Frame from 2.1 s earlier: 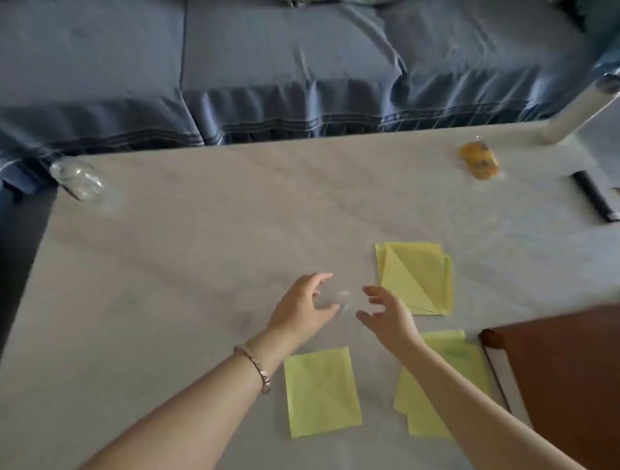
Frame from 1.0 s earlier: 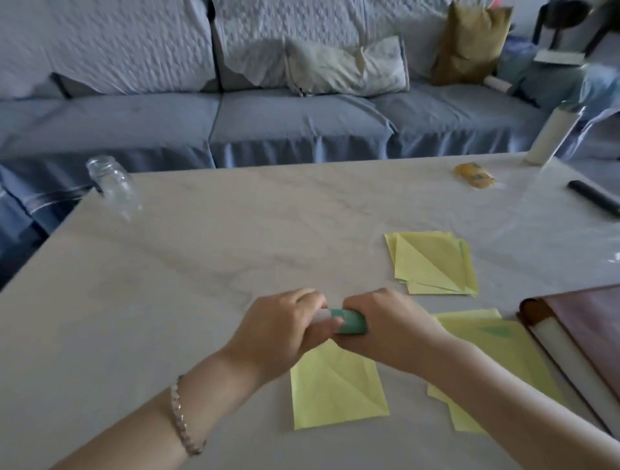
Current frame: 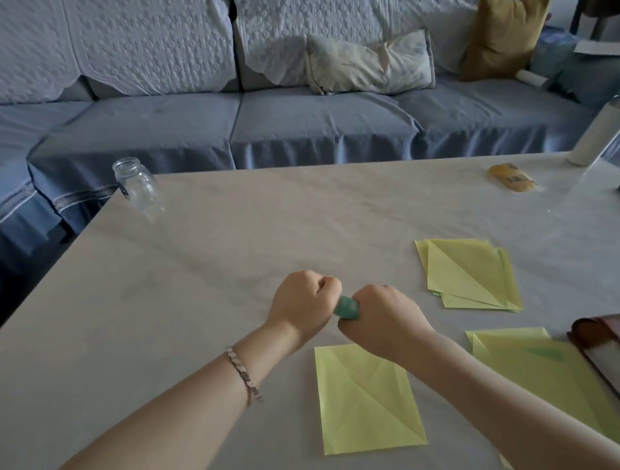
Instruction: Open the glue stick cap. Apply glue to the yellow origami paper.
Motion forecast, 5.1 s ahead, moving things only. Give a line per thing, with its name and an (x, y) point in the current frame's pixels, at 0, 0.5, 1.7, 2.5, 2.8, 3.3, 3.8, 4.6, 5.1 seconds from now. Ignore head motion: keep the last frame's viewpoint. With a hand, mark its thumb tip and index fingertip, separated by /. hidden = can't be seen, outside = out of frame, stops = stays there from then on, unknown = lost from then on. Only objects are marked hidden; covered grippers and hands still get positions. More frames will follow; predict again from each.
green and white glue stick: (347, 307) (367, 307) (431, 256) (387, 285) (372, 296) (375, 313) (382, 315) (386, 322) (384, 335)
white glue stick cap: hidden hidden (252, 313) (286, 319) stops
left hand: (333, 279)/(313, 306) (361, 291)/(350, 304) (262, 314)/(240, 333) (320, 306)/(306, 280) (361, 307)/(383, 314) (374, 349)/(362, 329) (374, 346)/(372, 336) (367, 344)/(358, 330) (372, 366)/(365, 334)
right hand: (346, 312)/(360, 322) (360, 304)/(376, 312) (414, 270)/(433, 274) (390, 283)/(366, 277) (364, 287)/(346, 287) (366, 311)/(355, 309) (373, 312)/(361, 316) (376, 319)/(362, 322) (369, 330)/(360, 334)

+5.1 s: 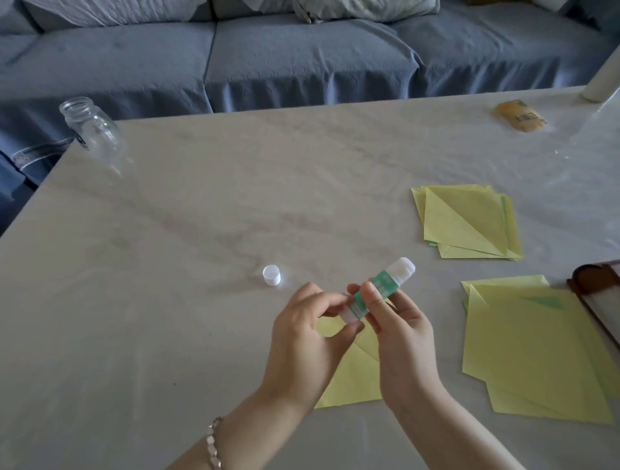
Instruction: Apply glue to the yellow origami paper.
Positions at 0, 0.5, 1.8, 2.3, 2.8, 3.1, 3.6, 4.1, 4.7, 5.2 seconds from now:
green and white glue stick: (378, 290) (418, 294) (328, 281) (344, 278) (402, 272) (419, 270) (340, 285) (355, 288) (420, 282) (336, 303)
left hand: (364, 322)/(357, 289) (340, 378)/(316, 310) (320, 341)/(313, 306) (320, 341)/(312, 311) (322, 341)/(311, 313) (319, 342)/(312, 309) (320, 343)/(315, 306) (320, 342)/(314, 307) (323, 344)/(313, 307) (324, 348)/(314, 308)
right hand: (361, 285)/(352, 289) (410, 298)/(414, 283) (308, 286)/(328, 285) (327, 285)/(343, 284) (383, 275)/(395, 276) (398, 271)/(416, 280) (322, 287)/(337, 288) (337, 296)/(353, 293) (399, 285)/(409, 285) (317, 311)/(334, 308)

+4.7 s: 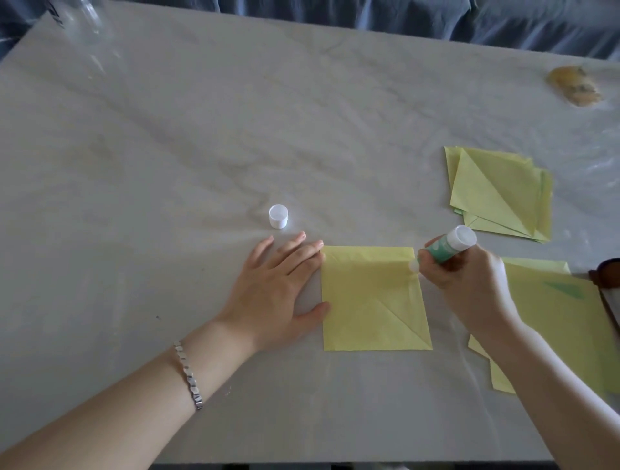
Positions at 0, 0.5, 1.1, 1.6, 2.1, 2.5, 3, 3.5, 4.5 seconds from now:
green and white glue stick: (443, 249) (350, 258) (415, 262) (460, 267) (347, 243) (354, 298) (359, 271) (374, 323) (391, 301)
left hand: (327, 299)/(319, 258) (328, 303)/(320, 259) (329, 304)/(319, 259) (330, 303)/(319, 259) (328, 324)/(327, 243) (331, 334)/(326, 243) (334, 338)/(325, 242) stops
right hand: (420, 249)/(428, 251) (328, 263)/(346, 263) (389, 264)/(405, 268) (426, 265)/(431, 267) (325, 248)/(342, 247) (330, 308)/(338, 305) (335, 288)/(344, 284) (348, 336)/(355, 327) (367, 317)/(375, 309)

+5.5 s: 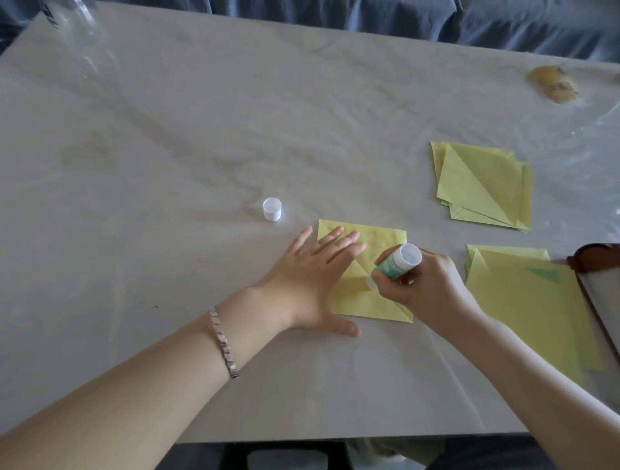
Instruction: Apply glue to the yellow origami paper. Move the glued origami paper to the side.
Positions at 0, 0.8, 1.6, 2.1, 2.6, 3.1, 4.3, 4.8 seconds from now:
green and white glue stick: (394, 266) (393, 279) (414, 290) (425, 275) (484, 255) (468, 250) (583, 246) (585, 257)
yellow origami paper square: (363, 270) (369, 272) (370, 273) (370, 275) (360, 275) (372, 270) (293, 160) (293, 160)
left hand: (362, 326)/(366, 233) (370, 309)/(360, 216) (372, 310)/(354, 216) (374, 310)/(353, 218) (368, 239)/(362, 212) (344, 225)/(347, 224) (489, 311)/(468, 256) (472, 303)/(469, 267)
right hand: (371, 276)/(380, 271) (374, 292)/(382, 285) (393, 303)/(398, 295) (402, 283)/(410, 278) (453, 254)/(462, 246) (438, 252)/(445, 230) (552, 243)/(564, 218) (554, 255)/(568, 227)

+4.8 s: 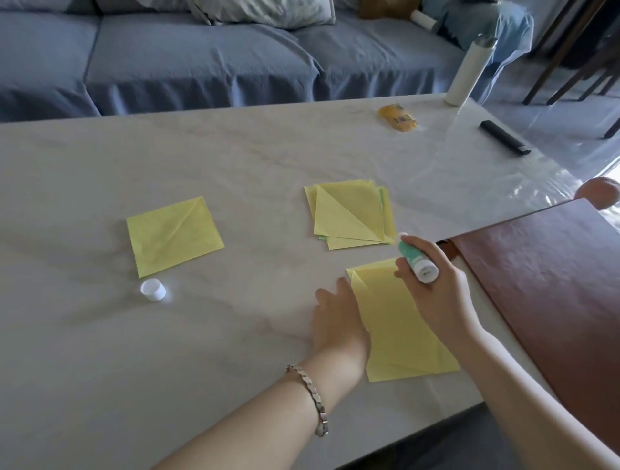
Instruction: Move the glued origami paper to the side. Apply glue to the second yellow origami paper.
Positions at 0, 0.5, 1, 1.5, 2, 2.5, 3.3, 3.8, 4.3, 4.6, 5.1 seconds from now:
green and white glue stick: (416, 259) (422, 284) (414, 283) (288, 301) (282, 303) (255, 298) (252, 302) (245, 304) (200, 309) (209, 309) (275, 296)
yellow origami paper square: (400, 315) (397, 312) (389, 310) (244, 355) (240, 364) (243, 361) (246, 362) stops
left hand: (357, 321)/(348, 289) (356, 306)/(346, 278) (357, 296)/(350, 288) (202, 361)/(215, 334) (223, 397)/(227, 364) (229, 402)/(229, 360) (193, 419)/(214, 378) (199, 418)/(213, 398) (204, 390)/(197, 357) (205, 389)/(197, 360) (208, 388)/(195, 362)
right hand: (395, 263)/(397, 238) (412, 301)/(410, 267) (402, 301)/(403, 265) (272, 313)/(269, 285) (268, 312)/(261, 292) (243, 294)/(238, 309) (240, 295)/(232, 304) (231, 299)/(226, 310) (181, 313)/(209, 324) (189, 314)/(216, 322) (255, 302)/(274, 306)

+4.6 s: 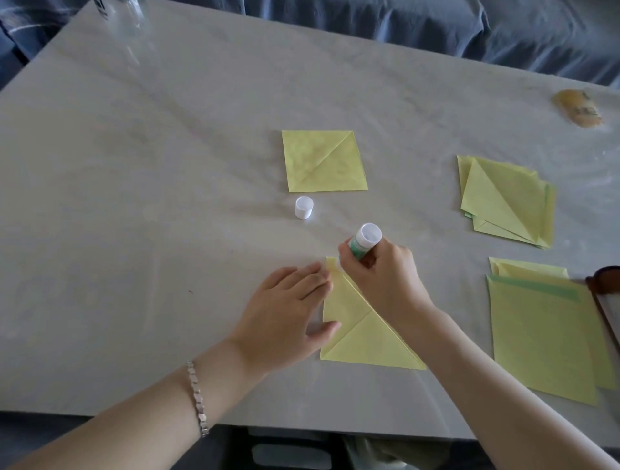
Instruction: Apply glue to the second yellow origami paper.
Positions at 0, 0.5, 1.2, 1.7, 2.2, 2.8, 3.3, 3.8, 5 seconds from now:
green and white glue stick: (360, 245) (421, 257) (446, 231) (371, 272) (357, 257) (354, 255) (365, 258) (378, 286) (398, 294)
left hand: (338, 316)/(326, 287) (342, 316)/(324, 288) (335, 319)/(323, 294) (334, 319)/(324, 294) (335, 322)/(321, 298) stops
right hand: (343, 243)/(359, 260) (402, 255)/(411, 265) (422, 227)/(428, 227) (356, 275)/(366, 276) (340, 259)/(352, 260) (338, 259)/(351, 258) (347, 261)/(357, 261) (359, 293)/(368, 291) (380, 300)/(387, 297)

